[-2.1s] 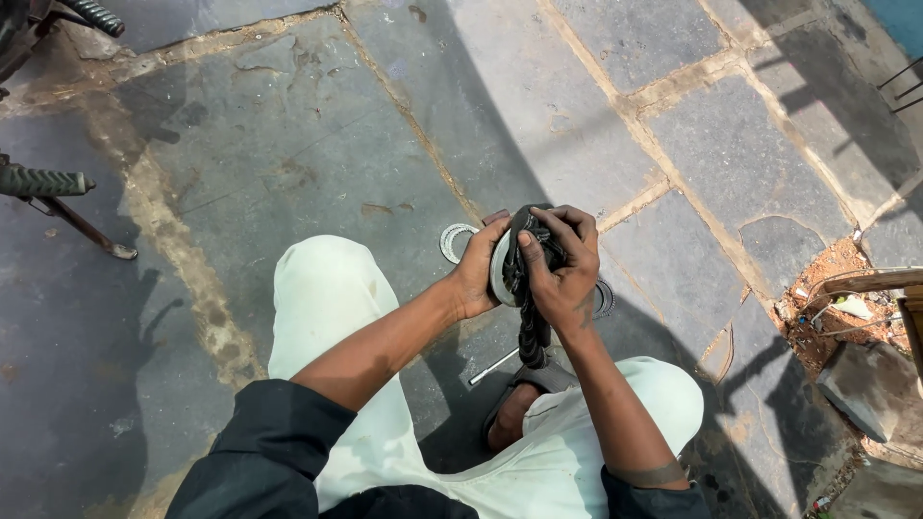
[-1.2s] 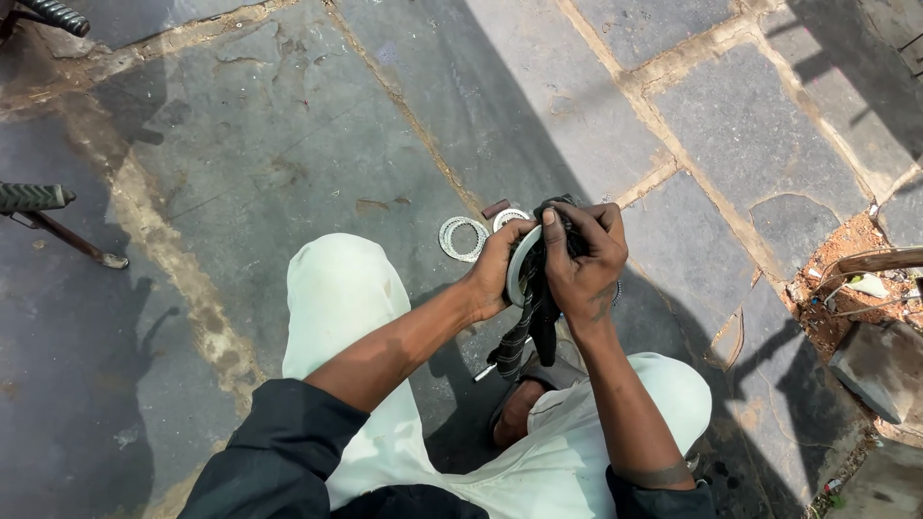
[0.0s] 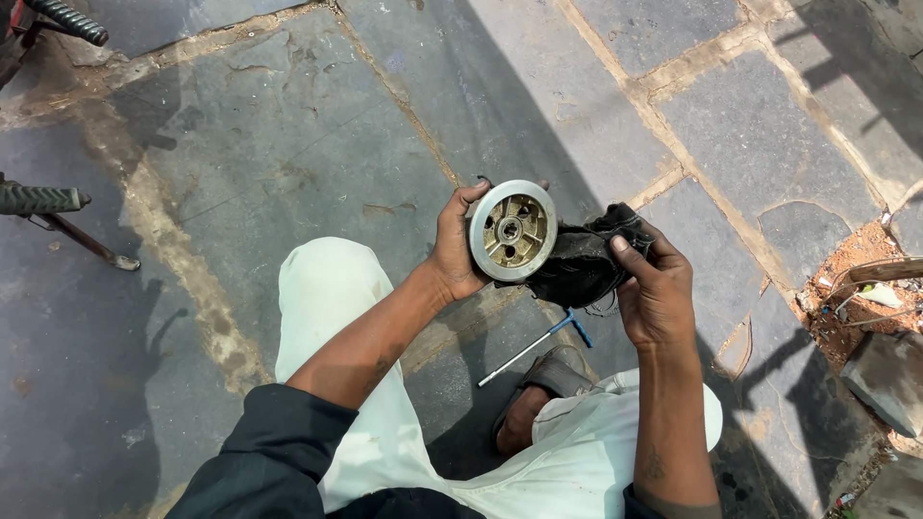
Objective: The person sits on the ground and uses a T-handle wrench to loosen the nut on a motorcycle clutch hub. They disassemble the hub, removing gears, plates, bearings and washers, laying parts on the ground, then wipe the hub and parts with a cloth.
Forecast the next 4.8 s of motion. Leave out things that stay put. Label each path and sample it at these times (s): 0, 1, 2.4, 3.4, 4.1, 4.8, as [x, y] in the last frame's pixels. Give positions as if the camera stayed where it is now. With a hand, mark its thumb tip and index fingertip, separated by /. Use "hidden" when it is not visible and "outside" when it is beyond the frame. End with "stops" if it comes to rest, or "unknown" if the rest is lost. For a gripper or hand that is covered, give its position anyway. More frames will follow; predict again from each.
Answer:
round metal clutch hub: [512, 231] [546, 219] [514, 211] [506, 207] [541, 237] [631, 205]
black striped cloth: [581, 262] [572, 251] [497, 301] [480, 325] [543, 321] [584, 292]
left hand: [483, 181]/[543, 191] [522, 198]/[554, 223] [485, 180]/[525, 187] [476, 174]/[520, 184] [519, 188]/[561, 215] [572, 296]/[570, 241]
right hand: [625, 240]/[626, 221] [512, 259]/[505, 234] [517, 276]/[516, 242] [526, 287]/[521, 263] [581, 251]/[579, 257] [653, 232]/[637, 248]

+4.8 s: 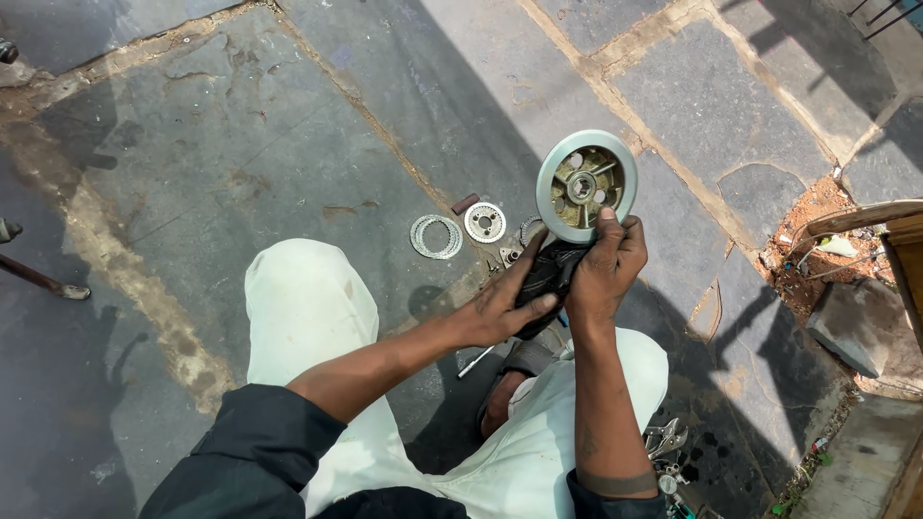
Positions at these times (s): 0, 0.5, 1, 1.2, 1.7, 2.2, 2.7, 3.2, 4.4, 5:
round metal clutch hub: [586, 186] [740, 199] [538, 196] [546, 209] [537, 199] [561, 196] [480, 204] [461, 203] [505, 227] [505, 232]
black striped cloth: [548, 277] [600, 275] [513, 258] [532, 257] [512, 265] [525, 233] [477, 279] [477, 284] [487, 294] [482, 301]
left hand: [536, 282]/[530, 228] [506, 295]/[505, 284] [488, 215]/[537, 217] [505, 232]/[532, 217] [509, 243]/[536, 247] [516, 244]/[533, 239] [421, 165]/[491, 176] [417, 171]/[486, 168] [471, 183]/[525, 205] [473, 186]/[520, 211]
right hand: [609, 211]/[596, 229] [749, 247]/[716, 248] [558, 218]/[547, 227] [572, 227]/[556, 226] [570, 222]/[556, 223] [575, 215]/[571, 222] [517, 224]/[511, 228] [492, 277]/[500, 255] [513, 236]/[519, 223] [514, 238]/[525, 223]

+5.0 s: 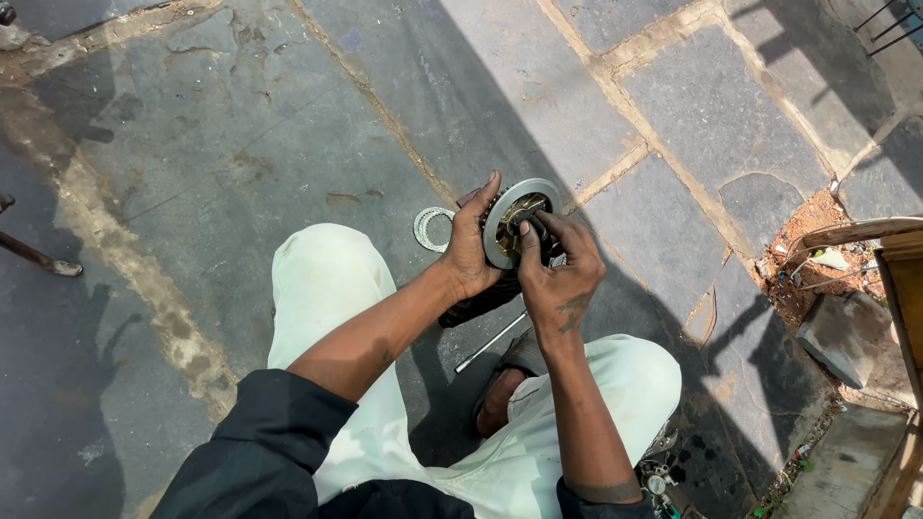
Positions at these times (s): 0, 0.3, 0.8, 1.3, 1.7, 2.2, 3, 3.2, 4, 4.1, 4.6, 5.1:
round metal clutch hub: [519, 222] [520, 225] [521, 225] [522, 225] [514, 231] [510, 234] [507, 230] [506, 225] [513, 211] [513, 213] [516, 220] [507, 240]
black striped cloth: [493, 291] [493, 295] [535, 245] [504, 282] [494, 286] [515, 284] [491, 289] [483, 289] [531, 280] [528, 287] [467, 301] [469, 300]
left hand: [489, 173]/[535, 201] [491, 179]/[536, 204] [501, 192]/[539, 213] [502, 196]/[548, 193] [497, 198]/[534, 220] [494, 189]/[536, 212] [492, 191]/[522, 212] [491, 189]/[520, 212] [490, 165]/[531, 187] [495, 166]/[534, 183] [506, 183]/[546, 183] [508, 200]/[527, 226]
right hand: [529, 229]/[540, 214] [528, 228]/[539, 214] [527, 228]/[532, 218] [526, 228]/[532, 224] [513, 240]/[518, 226] [549, 238]/[554, 221] [521, 249]/[508, 223] [511, 248]/[510, 230] [597, 233]/[593, 218] [581, 235]/[579, 221] [494, 254]/[502, 232] [508, 274]/[489, 243]

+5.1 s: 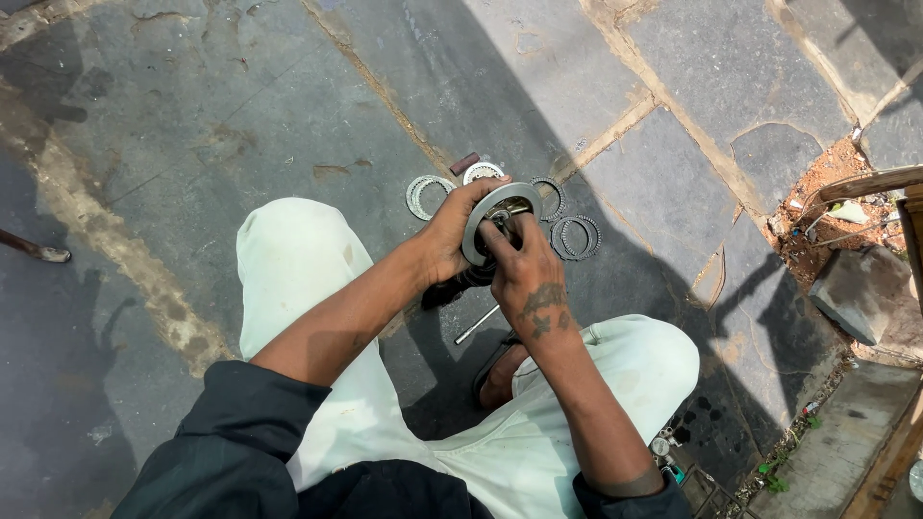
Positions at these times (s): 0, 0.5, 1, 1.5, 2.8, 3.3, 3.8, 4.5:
round metal clutch hub: [500, 219] [503, 201] [499, 202] [501, 206] [499, 204] [513, 227] [507, 214] [501, 202]
black striped cloth: [461, 283] [465, 272] [468, 268] [468, 272] [522, 268] [574, 209] [558, 218] [553, 210]
left hand: [501, 177]/[521, 204] [495, 164]/[528, 171] [488, 164]/[526, 166] [489, 171]/[525, 168] [472, 155]/[513, 176] [496, 175]/[529, 200] [485, 167]/[519, 187] [473, 155]/[513, 176]
right hand: [502, 256]/[481, 224] [481, 242]/[487, 219] [498, 252]/[484, 231] [481, 252]/[475, 234] [587, 208]/[592, 216] [601, 213]/[621, 200] [562, 224]/[567, 212] [531, 243]/[549, 218]

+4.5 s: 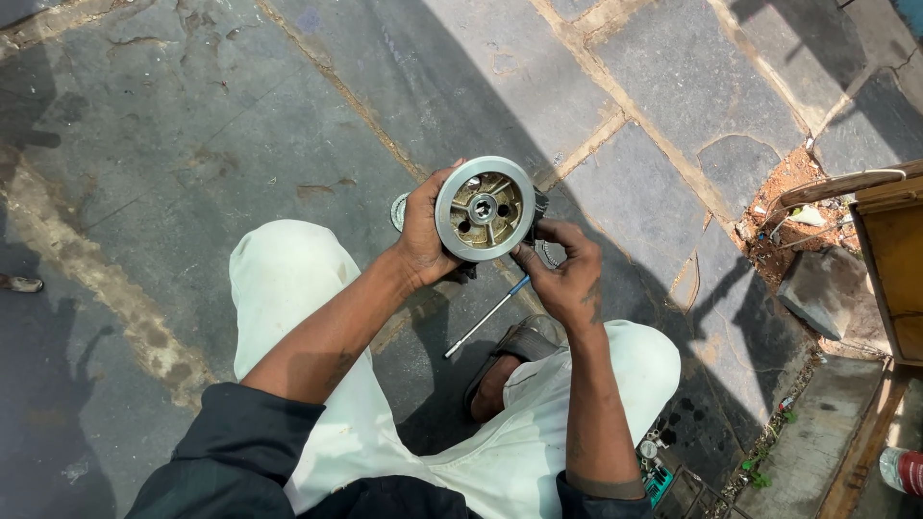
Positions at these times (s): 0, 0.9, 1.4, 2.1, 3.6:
round metal clutch hub: [485, 208] [478, 207] [486, 228] [475, 224] [462, 241]
black striped cloth: [535, 213] [500, 269] [504, 244] [489, 244] [478, 256]
left hand: [456, 163]/[496, 182] [454, 163]/[495, 189] [479, 195]/[509, 218] [461, 188]/[494, 205] [468, 203]/[499, 225]
right hand: [515, 247]/[531, 221] [541, 245]/[529, 235] [455, 299]/[490, 265] [439, 295]/[473, 259] [435, 299]/[456, 250]

